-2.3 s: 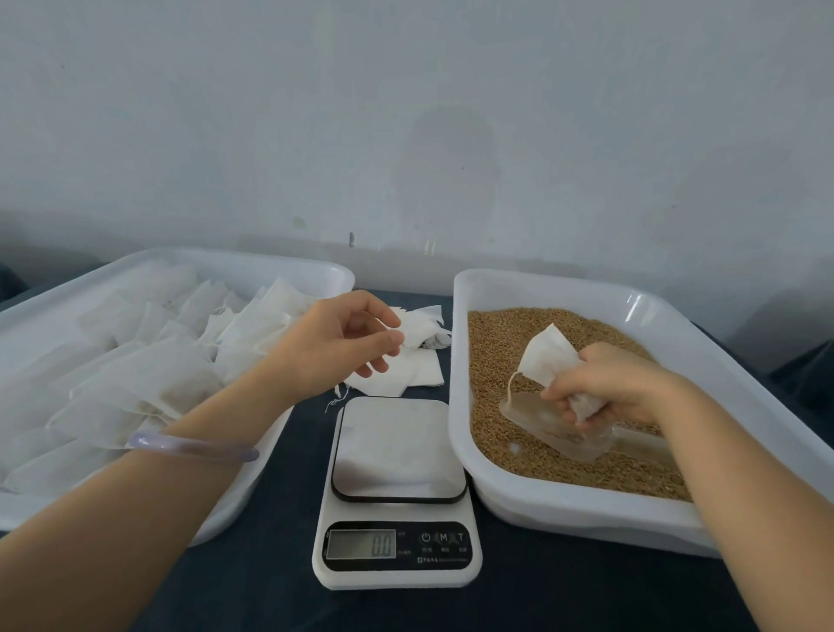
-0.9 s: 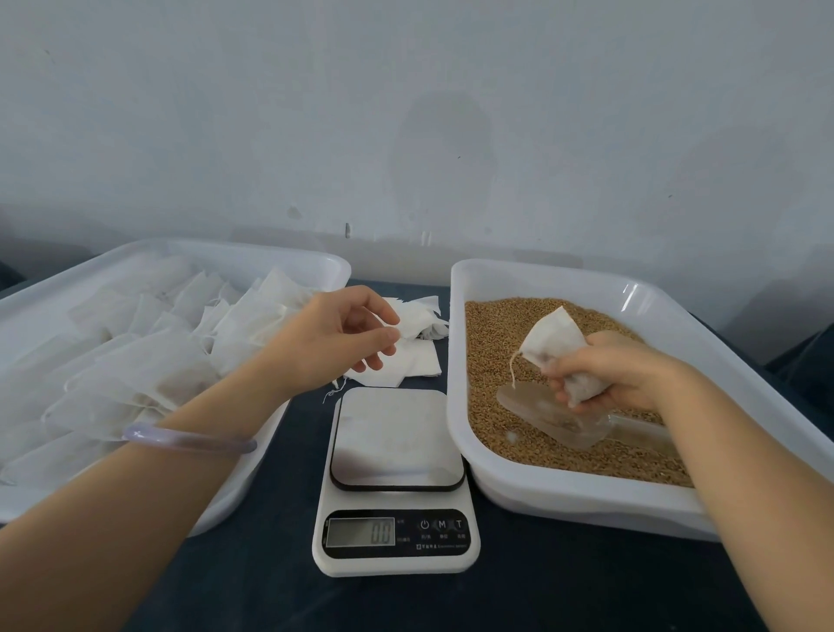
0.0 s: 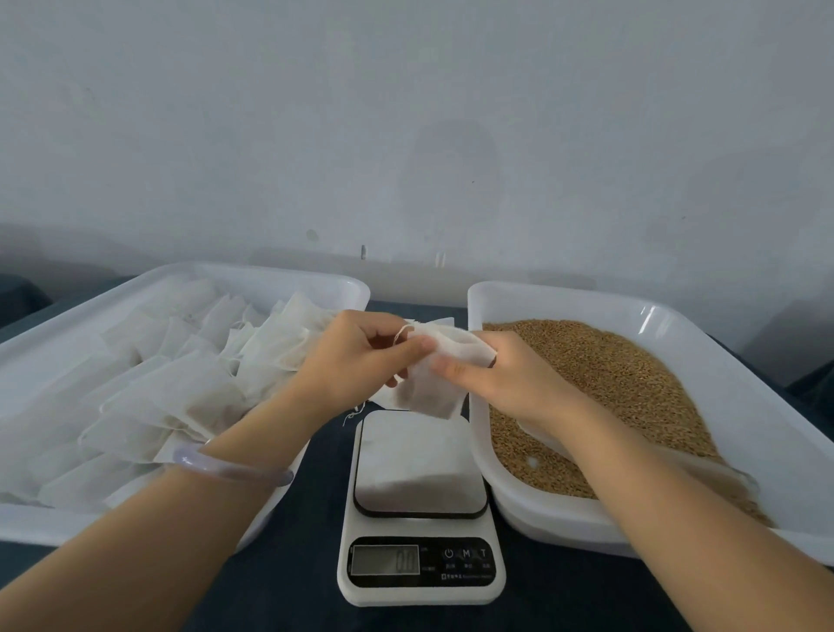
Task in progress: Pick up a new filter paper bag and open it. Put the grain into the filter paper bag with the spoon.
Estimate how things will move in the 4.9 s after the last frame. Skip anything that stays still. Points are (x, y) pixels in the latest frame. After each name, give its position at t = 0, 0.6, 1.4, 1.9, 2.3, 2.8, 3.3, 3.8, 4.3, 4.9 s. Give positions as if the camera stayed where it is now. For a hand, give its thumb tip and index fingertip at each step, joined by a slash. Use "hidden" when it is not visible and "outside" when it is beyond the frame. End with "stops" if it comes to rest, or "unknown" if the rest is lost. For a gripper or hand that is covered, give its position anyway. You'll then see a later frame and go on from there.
white filter paper bag: (437, 370) (429, 397) (419, 415) (423, 427) (419, 432) (419, 432) (419, 424) stops
left hand: (427, 341)/(419, 362) (422, 359)/(425, 360) (425, 399)/(404, 393) (412, 426)/(393, 424) (418, 435)/(417, 427) (415, 427)/(419, 415) (404, 381)/(420, 368) (410, 378)/(420, 370) (407, 380)/(421, 372) (419, 384)/(430, 381)
right hand: (425, 355)/(427, 359) (424, 364)/(471, 395) (417, 415)/(450, 424) (431, 430)/(460, 424) (421, 433)/(414, 414) (417, 434)/(409, 400) (419, 421)/(421, 358) (420, 422)/(417, 367) stops

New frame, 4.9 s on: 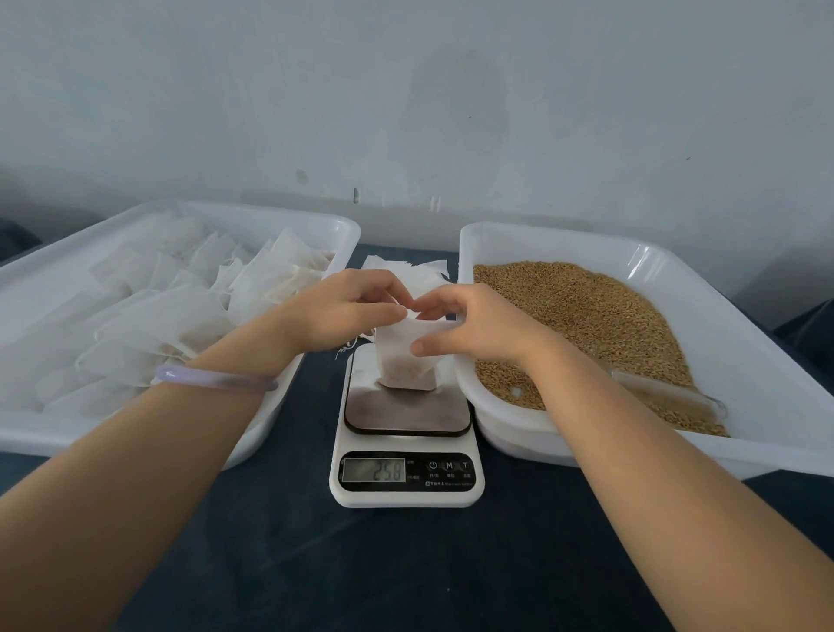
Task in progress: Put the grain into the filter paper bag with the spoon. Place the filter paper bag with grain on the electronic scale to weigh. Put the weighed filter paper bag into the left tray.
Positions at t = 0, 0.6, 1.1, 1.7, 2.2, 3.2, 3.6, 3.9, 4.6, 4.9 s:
white filter paper bag: (407, 354) (409, 346) (407, 327) (260, 304) (246, 309) stops
white filter paper bag: hidden hidden hidden hidden hidden (411, 313) (395, 297) (429, 267) (514, 321) (518, 332)
left hand: (406, 311)/(417, 310) (397, 345)/(373, 342) (406, 330)/(388, 334) (251, 302)/(247, 298) (278, 282)/(283, 274) (372, 294)/(370, 288) (363, 253)/(377, 263) (436, 205)/(441, 188) (539, 295)/(524, 308) (547, 326)/(512, 320)
right hand: (406, 350)/(405, 304) (411, 338)/(425, 337) (407, 317)/(415, 323) (410, 293)/(406, 286) (412, 298)/(404, 291) (452, 258)/(447, 249) (466, 268)/(462, 258) (435, 251)/(447, 239) (523, 289)/(521, 268) (533, 305)/(540, 309)

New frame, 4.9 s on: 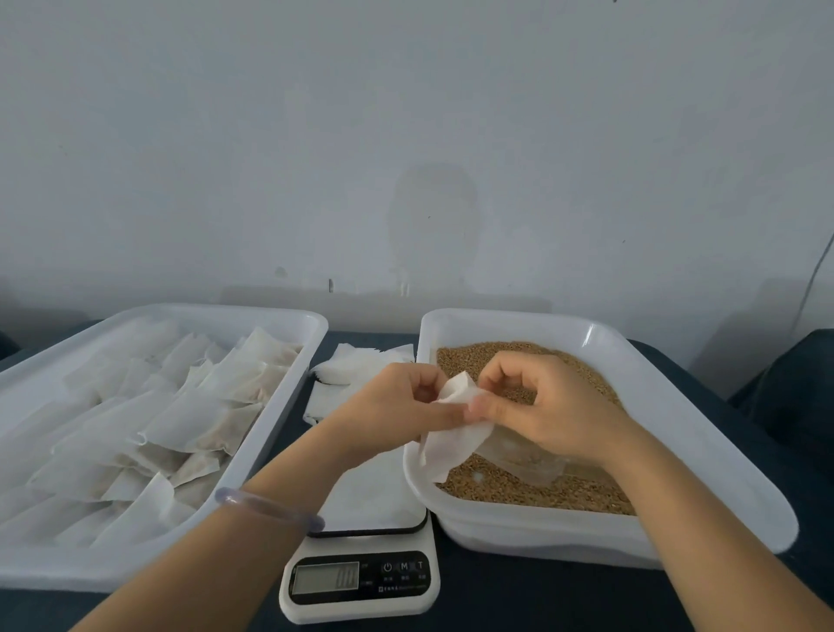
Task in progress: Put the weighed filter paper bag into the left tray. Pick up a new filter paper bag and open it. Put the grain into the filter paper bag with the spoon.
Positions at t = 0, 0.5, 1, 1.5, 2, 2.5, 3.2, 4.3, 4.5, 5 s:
white filter paper bag: (453, 427) (465, 429) (475, 412) (432, 388) (415, 382) (464, 391) (485, 397) (470, 384) (464, 384) (479, 398)
clear plastic scoop: (534, 459) (534, 459) (534, 459) (539, 438) (509, 399) (570, 398) (591, 352) (577, 421) (537, 446) (585, 325)
left hand: (482, 419)/(448, 416) (457, 459)/(472, 422) (501, 444)/(492, 422) (471, 368)/(464, 372) (457, 372)/(437, 358) (503, 394)/(471, 371) (532, 407)/(496, 381) (492, 390)/(477, 364) (484, 389)/(472, 364) (500, 407)/(491, 376)
right hand: (463, 403)/(469, 406) (494, 396)/(485, 403) (534, 387)/(522, 382) (563, 452)/(573, 449) (519, 413)/(530, 405) (589, 396)/(586, 397) (633, 344)/(612, 335) (594, 403)/(583, 387) (556, 439)/(549, 431) (630, 321)/(610, 305)

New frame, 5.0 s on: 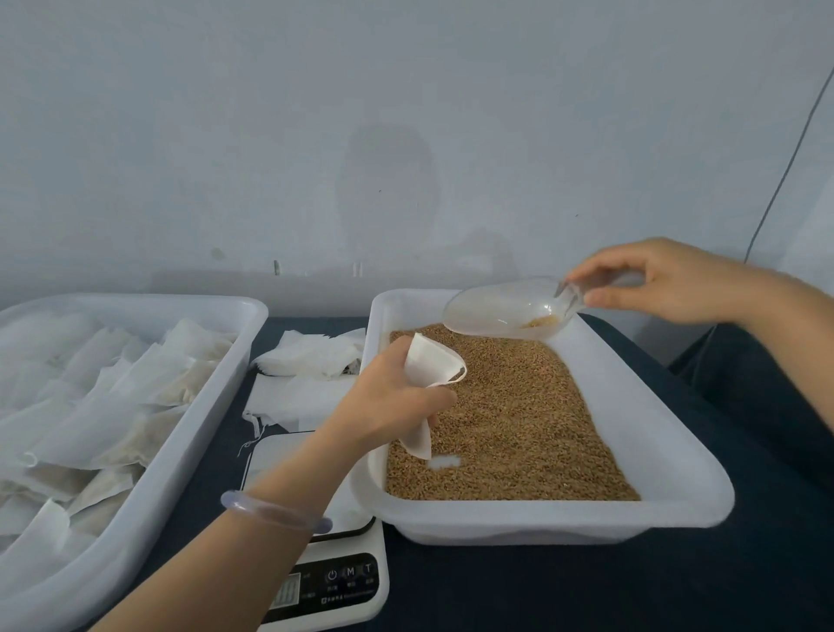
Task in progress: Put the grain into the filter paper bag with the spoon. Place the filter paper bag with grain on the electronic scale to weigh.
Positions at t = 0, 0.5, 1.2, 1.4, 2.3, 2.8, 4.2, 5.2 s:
white filter paper bag: (427, 387) (437, 395) (395, 375) (345, 377) (301, 456) (305, 457) (298, 447) (300, 448)
clear plastic scoop: (534, 306) (512, 304) (501, 428) (504, 437) stops
left hand: (449, 396)/(441, 362) (465, 403)/(452, 365) (400, 354)/(403, 363) (348, 344)/(367, 368) (301, 457)/(294, 455) (296, 459)/(294, 459) (298, 440)/(302, 411) (303, 447)/(304, 412)
right hand: (580, 299)/(560, 284) (548, 273)/(527, 259) (528, 430)/(522, 417) (421, 401)/(420, 367) (303, 458)/(322, 449) (303, 441)/(317, 449) (300, 437)/(299, 410) (307, 438)/(301, 415)

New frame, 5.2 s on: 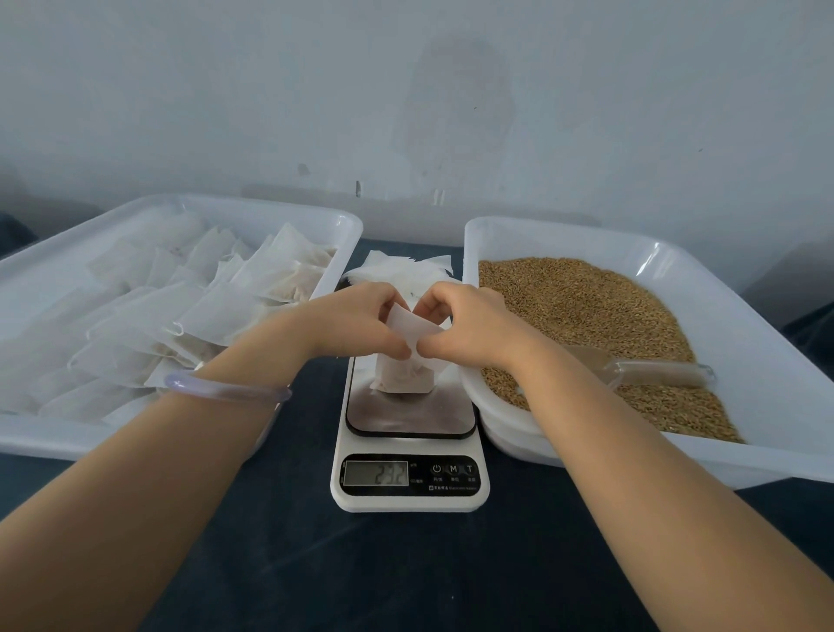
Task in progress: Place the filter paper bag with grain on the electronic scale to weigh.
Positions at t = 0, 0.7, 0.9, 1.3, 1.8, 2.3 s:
white filter paper bag: (407, 352) (406, 336) (404, 322) (394, 311) (252, 241) (233, 354)
left hand: (409, 351)/(409, 320) (412, 349)/(393, 337) (413, 330)/(390, 326) (398, 316)/(366, 315) (249, 267)/(255, 259) (227, 332)/(226, 337)
right hand: (417, 343)/(410, 320) (405, 328)/(413, 330) (404, 306)/(403, 304) (400, 303)/(409, 306) (285, 263)/(273, 248) (251, 334)/(263, 344)

